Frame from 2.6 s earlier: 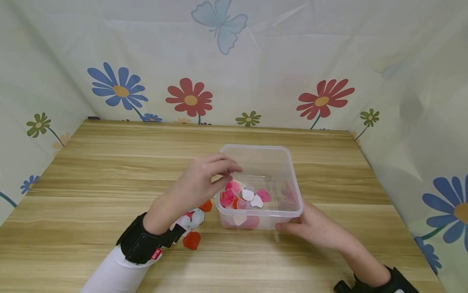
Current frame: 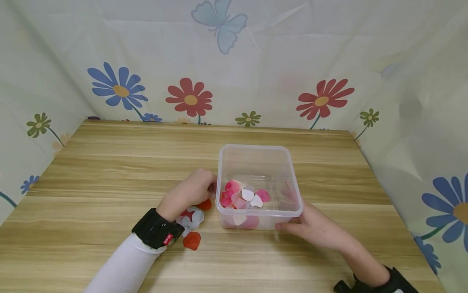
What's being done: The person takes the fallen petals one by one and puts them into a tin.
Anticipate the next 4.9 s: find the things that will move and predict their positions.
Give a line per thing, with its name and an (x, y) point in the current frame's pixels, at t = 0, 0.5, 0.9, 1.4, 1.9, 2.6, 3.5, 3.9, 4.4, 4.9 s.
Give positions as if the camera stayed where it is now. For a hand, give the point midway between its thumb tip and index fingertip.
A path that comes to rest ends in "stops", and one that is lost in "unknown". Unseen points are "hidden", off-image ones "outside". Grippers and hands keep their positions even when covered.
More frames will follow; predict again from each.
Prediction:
pale pink petal: (213, 188) (211, 184) (208, 168) (222, 159) (244, 173) (237, 201) stops
red petal: hidden (191, 200) (191, 200) (191, 200) (191, 200) (191, 200) (191, 200) (192, 198) (192, 189) (191, 187)
left hand: (222, 191) (218, 182) (215, 167) (228, 162) (245, 180) (225, 167) (202, 195) (202, 196) (203, 193) (201, 188)

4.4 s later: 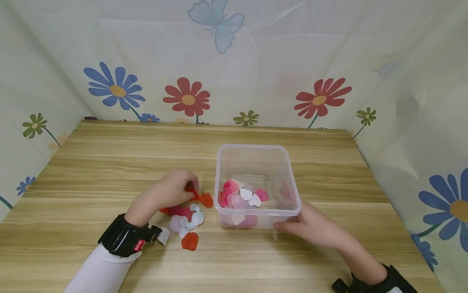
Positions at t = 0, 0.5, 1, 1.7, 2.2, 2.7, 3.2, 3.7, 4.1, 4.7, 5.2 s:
red petal: (190, 189) (188, 187) (193, 179) (211, 158) (227, 169) (228, 194) stops
orange-red petal: (205, 199) (201, 198) (201, 198) (201, 198) (201, 198) (201, 198) (201, 198) (201, 198) (201, 198) (201, 196) (198, 189)
left hand: (201, 193) (199, 188) (203, 179) (219, 157) (236, 169) (242, 175) (224, 161) (214, 174) (211, 192) (208, 194) (207, 188)

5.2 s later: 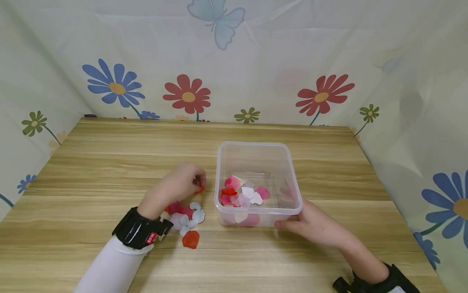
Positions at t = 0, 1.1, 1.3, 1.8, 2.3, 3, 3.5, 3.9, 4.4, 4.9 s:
orange-red petal: (199, 188) (212, 157) (224, 163) (237, 175) hidden hidden hidden hidden hidden hidden
pinkish-white petal: (200, 187) (200, 187) (200, 187) (200, 187) (200, 187) (200, 187) (200, 187) (202, 186) (202, 172) (208, 157)
left hand: (208, 187) (218, 156) (228, 162) (243, 173) (244, 174) (213, 163) (211, 182) (211, 184) (211, 174) (218, 158)

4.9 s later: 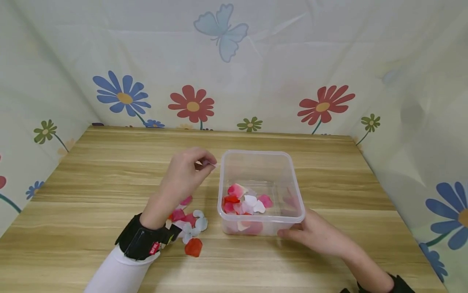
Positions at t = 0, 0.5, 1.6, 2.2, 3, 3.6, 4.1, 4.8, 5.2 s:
pinkish-white petal: (211, 164) (232, 178) (232, 198) stops
deep pink petal: (186, 200) (186, 200) (186, 200) (186, 200) (185, 198) (186, 195) (186, 190) (192, 181) (204, 173)
translucent white petal: hidden hidden hidden hidden (179, 206) (185, 202) (191, 197) stops
left hand: (221, 165) (241, 180) (221, 168) (199, 183) (194, 195) (194, 190) (195, 187) (203, 178) (212, 170)

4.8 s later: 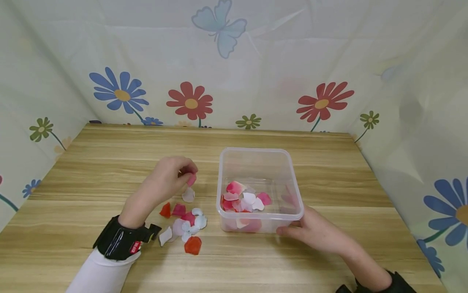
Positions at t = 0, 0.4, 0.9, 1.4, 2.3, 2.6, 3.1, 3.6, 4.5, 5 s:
deep pink petal: (191, 179) (203, 171) (230, 180) (238, 189) (243, 202) stops
translucent white petal: (189, 195) (189, 195) (189, 195) (189, 195) (189, 195) (189, 195) (189, 195) (190, 194) (193, 188) (202, 167)
left hand: (202, 176) (211, 168) (236, 177) (245, 185) (224, 168) (213, 172) (202, 187) (199, 192) (200, 184) (207, 165)

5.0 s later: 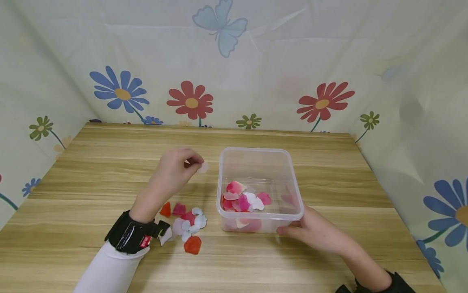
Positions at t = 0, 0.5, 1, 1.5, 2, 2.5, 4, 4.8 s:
translucent white petal: (203, 167) (216, 165) (231, 172) hidden hidden hidden hidden hidden
bluish-white petal: (200, 221) (200, 221) (200, 221) (200, 221) (200, 221) (200, 221) (201, 210) (206, 173)
left hand: (208, 165) (220, 163) (234, 171) (239, 176) (225, 171) (212, 185) (211, 207) (210, 173)

